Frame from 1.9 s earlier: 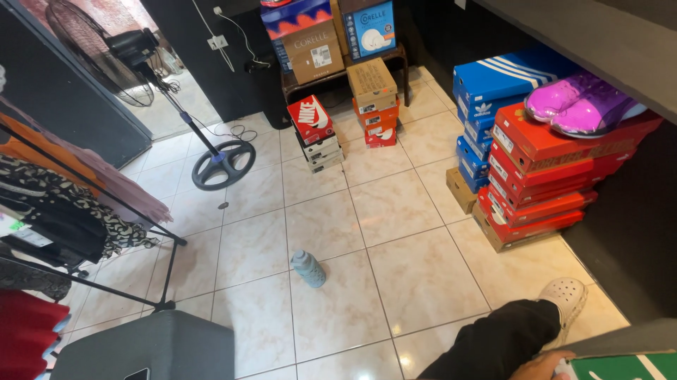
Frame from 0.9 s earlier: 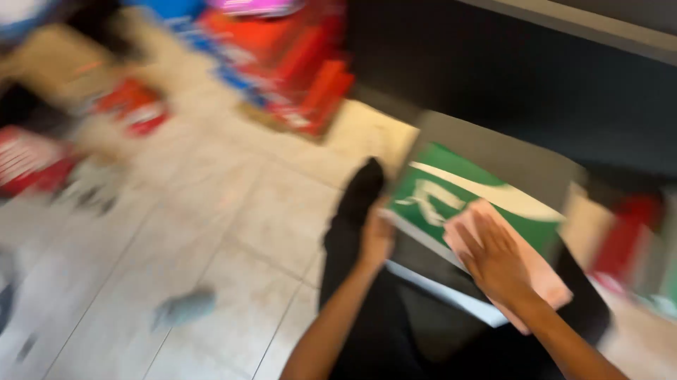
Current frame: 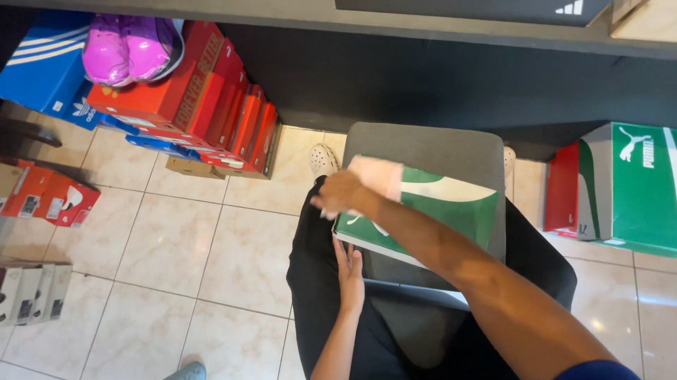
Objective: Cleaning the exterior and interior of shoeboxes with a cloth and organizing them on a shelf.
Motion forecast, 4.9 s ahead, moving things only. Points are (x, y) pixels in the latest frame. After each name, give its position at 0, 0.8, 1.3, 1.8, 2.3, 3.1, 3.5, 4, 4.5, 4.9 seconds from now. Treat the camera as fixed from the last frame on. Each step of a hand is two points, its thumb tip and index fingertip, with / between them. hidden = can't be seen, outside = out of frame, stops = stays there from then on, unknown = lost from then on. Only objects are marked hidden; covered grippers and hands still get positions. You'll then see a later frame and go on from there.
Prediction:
green Puma shoebox: (418, 214) (417, 212) (442, 260) (412, 268) (422, 277) (439, 243) (434, 282) (431, 279) (437, 284) (440, 269)
pink cloth: (370, 182) (474, 254) (442, 172) (481, 329) (403, 185) (538, 267) (489, 251) (389, 321) (493, 351) (411, 293)
left hand: (355, 251)/(333, 235) (360, 186)/(355, 175) (402, 334)/(411, 320) (378, 257)/(362, 236) (396, 286)/(365, 258) (429, 221)/(441, 195) outside outside (358, 334)/(345, 303) (355, 289)/(358, 275)
right hand: (317, 204)/(334, 206) (476, 256)/(498, 238) (458, 176)/(445, 168) (457, 340)/(460, 308) (383, 194)/(391, 190) (536, 257)/(535, 254) (510, 296)/(497, 280) (363, 353)/(346, 323) (501, 371)/(495, 348) (397, 300)/(388, 278)

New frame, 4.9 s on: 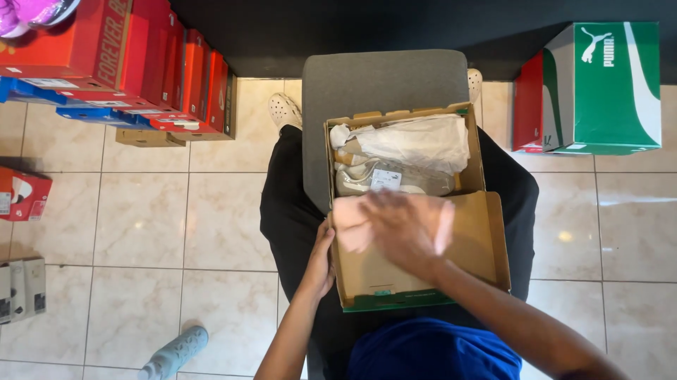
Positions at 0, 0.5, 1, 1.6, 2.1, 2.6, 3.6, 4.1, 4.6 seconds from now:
green Puma shoebox: (413, 195) (411, 202) (414, 194) (413, 199) (412, 186) (411, 189) (411, 184) (418, 179) (419, 183)
pink cloth: (386, 222) (457, 279) (386, 217) (477, 261) (361, 204) (456, 264) (422, 266) (420, 184) (417, 264)
left hand: (331, 227)/(335, 215) (329, 227)/(333, 205) (323, 227)/(334, 208) (324, 226)/(330, 206) (319, 201)/(329, 185) (321, 202)/(332, 185) (323, 200)/(332, 181) (329, 202)/(333, 185) (329, 201)/(336, 185)
right hand: (373, 230)/(362, 210) (442, 281)/(440, 277) (384, 226)/(380, 217) (484, 277)/(469, 258) (342, 237)/(336, 210) (454, 291)/(445, 264) (427, 274)/(414, 270) (427, 196)/(422, 184) (424, 276)/(417, 272)

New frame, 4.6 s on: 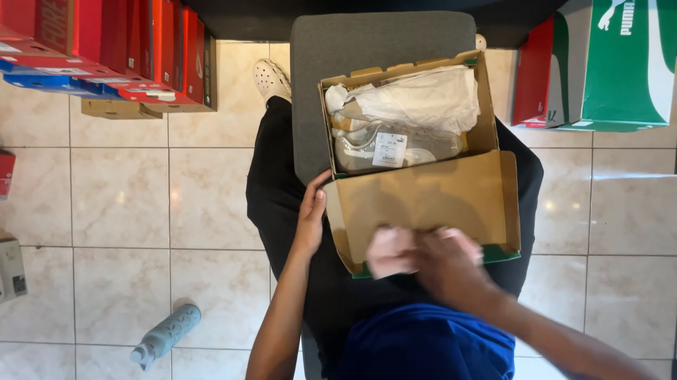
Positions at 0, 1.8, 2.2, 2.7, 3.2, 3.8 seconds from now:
green Puma shoebox: (418, 167) (410, 116) (421, 115) (399, 117) (392, 102) (408, 107)
pink cloth: (413, 251) (421, 162) (326, 106) (464, 31) (464, 38) (332, 89)
left hand: (319, 187)/(327, 168) (339, 162)/(310, 142) (368, 237)/(352, 216) (328, 112)/(313, 106) (320, 69)/(299, 69) (261, 82)/(254, 62)
right hand: (420, 264)/(412, 259) (441, 191)/(436, 193) (329, 153)/(318, 114) (461, 48)/(464, 56) (468, 53)/(479, 54) (323, 132)/(322, 90)

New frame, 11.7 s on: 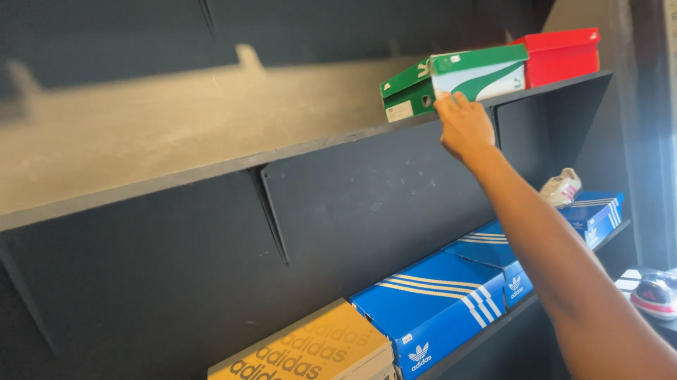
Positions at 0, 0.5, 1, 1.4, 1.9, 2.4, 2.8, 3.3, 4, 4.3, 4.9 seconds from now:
green Puma shoebox: (457, 80) (471, 82) (468, 82) hidden hidden hidden hidden hidden hidden hidden hidden
right hand: (451, 118)/(439, 104) (456, 128)/(454, 110) (462, 292)/(461, 254) outside outside outside outside outside outside unknown

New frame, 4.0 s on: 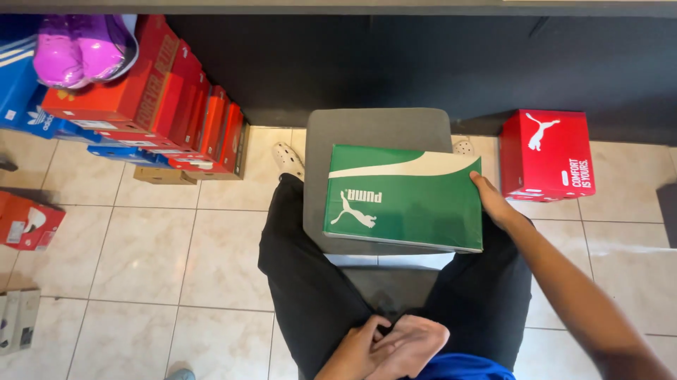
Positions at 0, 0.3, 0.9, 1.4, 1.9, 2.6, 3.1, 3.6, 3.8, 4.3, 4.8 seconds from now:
pink cloth: (410, 345) (426, 326) (423, 204) (371, 221) (437, 183) (407, 210) (358, 204) (380, 174) (401, 175) (391, 200) (417, 211)
left hand: (394, 346)/(389, 329) (410, 342)/(417, 312) (335, 209)/(319, 193) (295, 227)/(316, 209) (311, 220)/(315, 204) (299, 225)/(320, 204) (298, 226)/(312, 211) (315, 221)/(322, 209) stops
right hand: (475, 171)/(467, 180) (430, 272)/(419, 242) (388, 214)/(391, 183) (349, 247)/(337, 223) (424, 183)/(437, 158) (376, 218)/(370, 191) (324, 222)/(317, 190) (347, 184)/(344, 155) (368, 178)/(372, 149) (357, 205)/(357, 176) (382, 215)/(385, 185)

